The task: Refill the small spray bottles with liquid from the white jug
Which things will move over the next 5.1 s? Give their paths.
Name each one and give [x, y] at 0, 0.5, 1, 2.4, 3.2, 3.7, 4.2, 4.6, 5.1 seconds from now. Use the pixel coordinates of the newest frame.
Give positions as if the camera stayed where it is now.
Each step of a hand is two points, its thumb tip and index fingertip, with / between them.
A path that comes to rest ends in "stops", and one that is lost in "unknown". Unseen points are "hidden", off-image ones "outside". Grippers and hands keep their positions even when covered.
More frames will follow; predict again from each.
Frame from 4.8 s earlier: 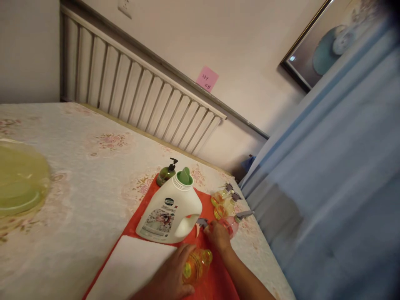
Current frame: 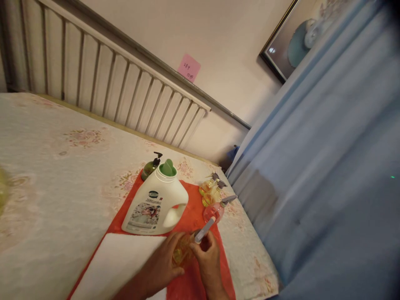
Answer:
yellow spray bottle: [184, 250] [184, 251] [184, 251] hidden hidden [186, 260] [188, 259] [189, 258] [186, 260]
right hand: [192, 242]/[195, 236] [195, 241]/[192, 232] [195, 242]/[191, 235] [207, 246]/[199, 240] [205, 249]/[202, 247] [200, 247]/[201, 241] [206, 248]/[200, 240] [207, 250]/[199, 241] [199, 247]/[201, 242]

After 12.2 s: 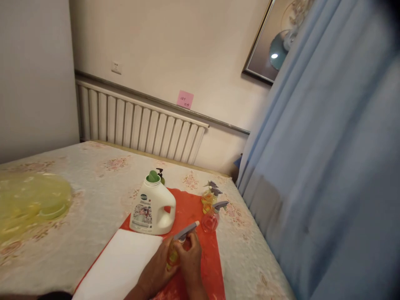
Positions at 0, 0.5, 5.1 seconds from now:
yellow spray bottle: [173, 256] [175, 254] [194, 194]
gray trigger spray head: [186, 231] [186, 231] [200, 181]
dark green pump bottle: [162, 181] [162, 181] [187, 219]
black pump head with tube: [160, 171] [160, 171] [203, 210]
left hand: [177, 259]/[176, 237] [169, 266]/[167, 237] [134, 253]/[139, 244]
right hand: [179, 243]/[181, 235] [181, 257]/[187, 235] [200, 215]/[200, 209]

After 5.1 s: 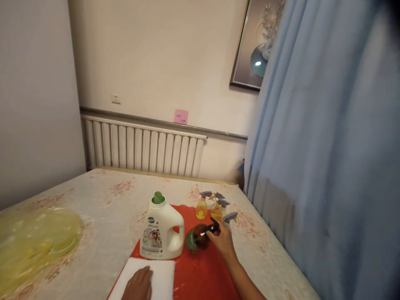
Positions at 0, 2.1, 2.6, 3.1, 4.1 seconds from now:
dark green pump bottle: [198, 238] hidden [182, 288] stops
black pump head with tube: [212, 227] [191, 269] [191, 270] [191, 268] [189, 267]
right hand: [210, 231]/[209, 224] [190, 281]/[187, 259] [188, 282]/[187, 261] [188, 282]/[188, 263] [191, 279]/[188, 257]

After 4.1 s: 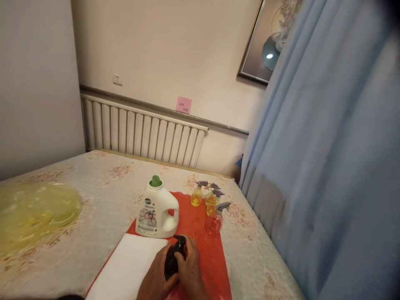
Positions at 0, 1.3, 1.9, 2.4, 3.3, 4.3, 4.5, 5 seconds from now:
black pump head with tube: [180, 245] [202, 230] [200, 233] [207, 232] hidden [216, 228] [208, 231] [197, 233]
right hand: [181, 255]/[179, 236] [201, 232]/[202, 221] [199, 236]/[200, 224] [205, 234]/[208, 225] unknown

